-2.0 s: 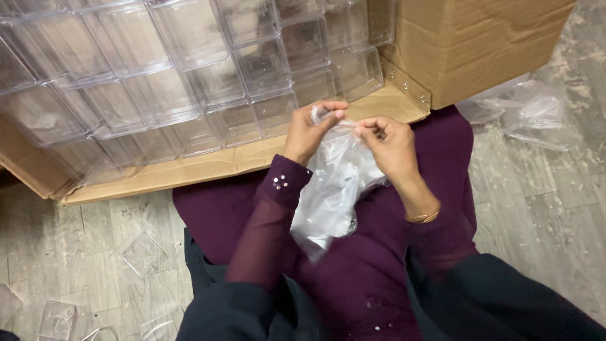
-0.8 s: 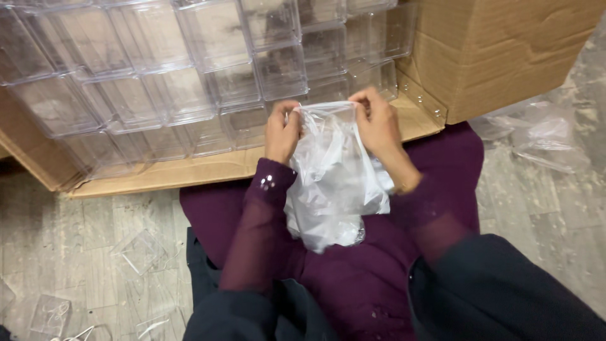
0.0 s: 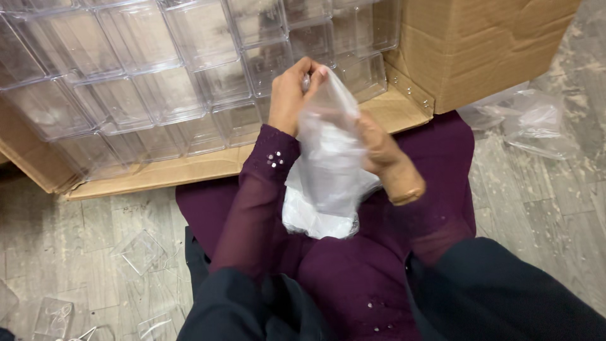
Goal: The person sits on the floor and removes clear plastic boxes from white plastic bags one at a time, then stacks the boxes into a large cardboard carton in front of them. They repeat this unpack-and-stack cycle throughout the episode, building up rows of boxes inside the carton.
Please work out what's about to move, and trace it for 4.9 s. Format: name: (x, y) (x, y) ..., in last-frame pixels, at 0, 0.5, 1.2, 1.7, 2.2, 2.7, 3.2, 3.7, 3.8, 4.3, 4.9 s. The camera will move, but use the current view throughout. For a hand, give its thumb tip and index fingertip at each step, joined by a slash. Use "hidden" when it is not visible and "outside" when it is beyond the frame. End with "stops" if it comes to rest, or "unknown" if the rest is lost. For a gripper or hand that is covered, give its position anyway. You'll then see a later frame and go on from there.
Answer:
clear plastic bag: (333, 142) (509, 139) (517, 134) (517, 134) (517, 134) (517, 134) (517, 134) (517, 134) hidden hidden hidden
clear plastic box: (336, 152) (504, 144) (507, 123) (507, 123) (507, 123) (507, 123) (507, 123) (507, 123) hidden hidden hidden
clear plastic bag: hidden (306, 161) (324, 159) (327, 158) (353, 136) (361, 134) (387, 147) (409, 143) (474, 138) (533, 118) (533, 118)
clear plastic box: (377, 27) (377, 27) (377, 27) (377, 27) (377, 27) (370, 94) (391, 143) (415, 145) (478, 139) (546, 111) (546, 111)
clear plastic bag: hidden hidden hidden hidden hidden hidden hidden (346, 157) (356, 157) (362, 157) (360, 146)
left hand: (322, 70)/(316, 71) (287, 96)/(289, 89) (321, 109)/(321, 105) (325, 109)/(326, 112) (337, 96)/(331, 97) (337, 84)/(335, 82) (349, 116)/(350, 120) (373, 85)/(367, 87) (356, 92)/(356, 87) (364, 106)/(358, 102) (362, 95)/(364, 111)
right hand: (346, 122)/(326, 116) (543, 155)/(533, 152) (334, 115)/(333, 112) (343, 111)/(343, 108) (383, 76)/(379, 78) (397, 89)/(398, 67) (416, 120)/(403, 125) (447, 120)/(430, 118) (520, 133)/(503, 118) (463, 109)/(472, 93) (382, 94)/(377, 97)

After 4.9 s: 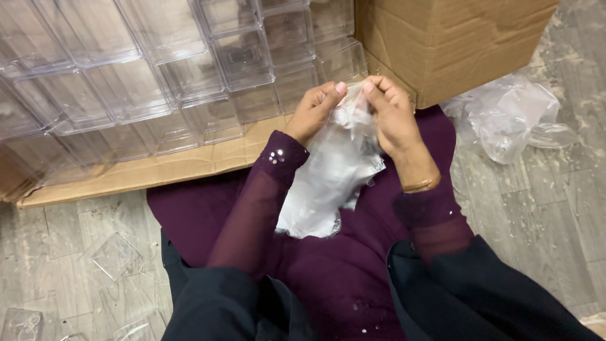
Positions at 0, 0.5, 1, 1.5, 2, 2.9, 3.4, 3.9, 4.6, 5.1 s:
clear plastic bag: (341, 142) (355, 105) (348, 137) (346, 151) (494, 131) (487, 117) stops
clear plastic box: (343, 63) (343, 63) (346, 96) (357, 137) (492, 132) hidden hidden hidden hidden hidden
clear plastic bag: hidden hidden hidden hidden (314, 147) (306, 140) (311, 139) (283, 136) (213, 83) (215, 114)
clear plastic box: hidden hidden hidden hidden hidden (243, 61) (243, 61) (243, 61) (206, 58) (199, 74)
left hand: (343, 87)/(346, 104) (323, 78)/(319, 72) (315, 99)/(318, 89) (330, 102)/(328, 103) (299, 77)/(310, 79) (303, 82)/(305, 73) (297, 88)/(299, 88) (232, 89)/(240, 100) (166, 42)/(170, 30) (167, 85)/(166, 63)
right hand: (364, 86)/(359, 89) (371, 45)/(364, 39) (392, 99)/(391, 85) (392, 102)/(356, 119) (552, 141)/(523, 129) (321, 85)/(318, 74) (317, 84)/(313, 82) (308, 79)/(307, 105) (242, 41)/(213, 21) (248, 77)/(219, 50)

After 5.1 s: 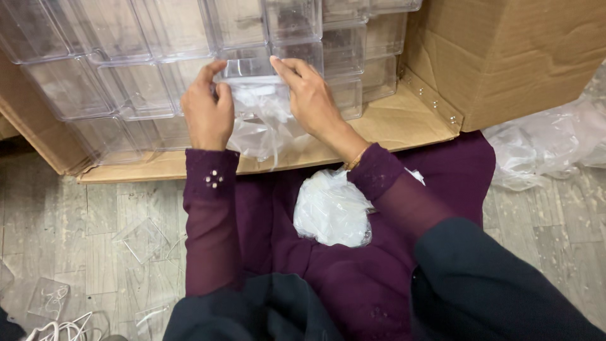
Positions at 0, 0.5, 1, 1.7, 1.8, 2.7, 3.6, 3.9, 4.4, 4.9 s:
clear plastic bag: (260, 116) (268, 115) (210, 152) (203, 144) (203, 144) (203, 144) (203, 144) (246, 141) (307, 132) (368, 142)
clear plastic box: (251, 78) (260, 79) (256, 82) (271, 122) (269, 117) (302, 127) (306, 131) (331, 113) (338, 109) (345, 106)
left hand: (220, 85)/(222, 64) (229, 79)/(232, 52) (166, 145)/(176, 140) (229, 105)/(284, 114) (236, 114)/(277, 115) (272, 109)/(309, 132) (288, 115)/(308, 117) (295, 116)/(301, 114) (321, 96)/(332, 103) (320, 98)/(311, 91)
right hand: (294, 85)/(272, 57) (301, 89)/(282, 51) (279, 73)/(285, 56) (285, 89)/(280, 90) (292, 92)/(288, 85) (318, 149)/(327, 111) (313, 164)/(304, 91) (322, 139)/(343, 78) (354, 103)/(336, 89) (372, 96)/(367, 98)

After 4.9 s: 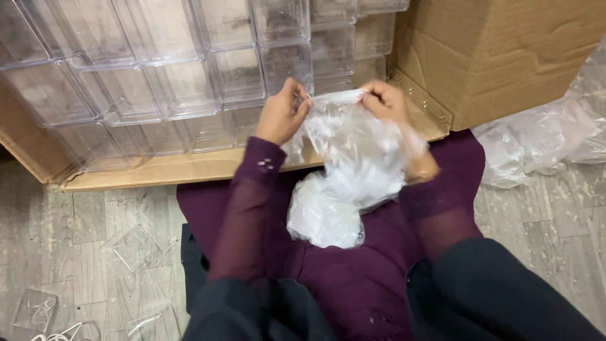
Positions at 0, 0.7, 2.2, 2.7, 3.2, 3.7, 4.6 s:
clear plastic bag: (360, 142) (370, 152) (518, 152) (521, 167) stops
clear plastic box: (336, 106) (348, 141) (525, 156) hidden hidden hidden hidden
clear plastic bag: hidden hidden (355, 135) (368, 156) (337, 144) (309, 89) (335, 103)
clear plastic box: hidden hidden (331, 58) (331, 58) (331, 58) (293, 73) (333, 89)
left hand: (311, 99)/(302, 92) (317, 130)/(317, 127) (346, 109)/(355, 101) (367, 120)/(376, 101) (284, 96)/(293, 113) (259, 64)/(262, 54) (302, 59)/(303, 58)
right hand: (363, 96)/(358, 98) (373, 122)/(372, 116) (514, 180)/(519, 174) (370, 131)/(367, 119) (377, 108)/(367, 134) (324, 64)/(312, 42) (348, 72)/(331, 61)

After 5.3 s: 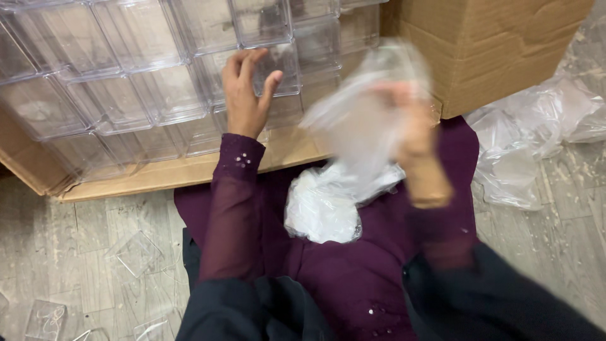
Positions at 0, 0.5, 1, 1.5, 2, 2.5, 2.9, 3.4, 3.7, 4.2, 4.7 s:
clear plastic bag: (369, 114) (517, 130) stops
clear plastic box: (379, 118) (522, 130) stops
clear plastic box: (275, 71) (280, 68) (297, 97) (307, 111) (307, 111) (307, 111) (307, 111) (307, 111) (321, 104) (321, 97) (417, 119)
clear plastic bag: hidden hidden hidden hidden (356, 166) (333, 135) (324, 128) (343, 127) (332, 117) (337, 112) (415, 121)
left hand: (276, 73)/(262, 53) (279, 81)/(260, 43) (281, 97)/(281, 75) (285, 103)/(279, 88) (278, 101)/(283, 91) (307, 98)/(309, 94) (301, 85)/(306, 85) (307, 112)/(299, 121) (295, 96)/(291, 92) (293, 64)/(298, 59) (280, 77)/(278, 76)
right hand: (406, 95)/(380, 95) (530, 146)/(534, 142) (406, 97)/(414, 71) (385, 103)/(380, 95) (360, 147)/(358, 140) (324, 104)/(324, 101) (317, 93)/(314, 88) (379, 89)/(372, 102) (344, 82)/(337, 79) (349, 65)/(327, 56) (457, 110)/(435, 101)

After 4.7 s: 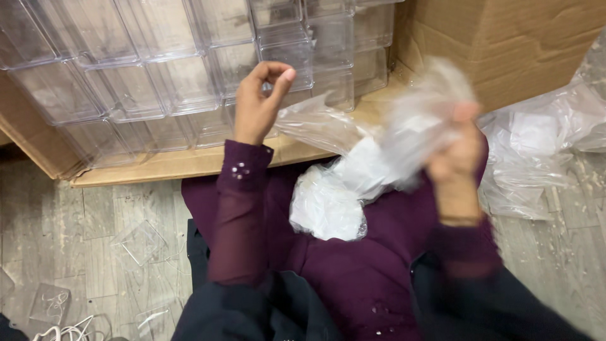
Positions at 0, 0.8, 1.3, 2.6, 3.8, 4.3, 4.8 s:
clear plastic bag: (424, 123) (533, 131) (533, 131) (533, 131) (533, 131) (533, 131) hidden
clear plastic bag: (317, 123) (326, 137) (328, 113) (325, 133) (308, 105) (297, 116) (496, 147)
clear plastic box: (287, 64) (287, 64) (287, 64) (287, 64) (297, 71) (301, 96) (494, 144)
left hand: (292, 73)/(290, 72) (305, 68)/(338, 86) (292, 71)/(300, 56) (260, 76)/(268, 84) (269, 63)/(270, 56) (272, 42)/(272, 45) (145, 93)/(112, 81)
right hand: (468, 113)/(445, 104) (330, 138)/(338, 95) (326, 98)/(324, 100) (343, 57)/(340, 74) (334, 59)/(326, 49) (339, 73)/(311, 72) (557, 146)/(527, 134)

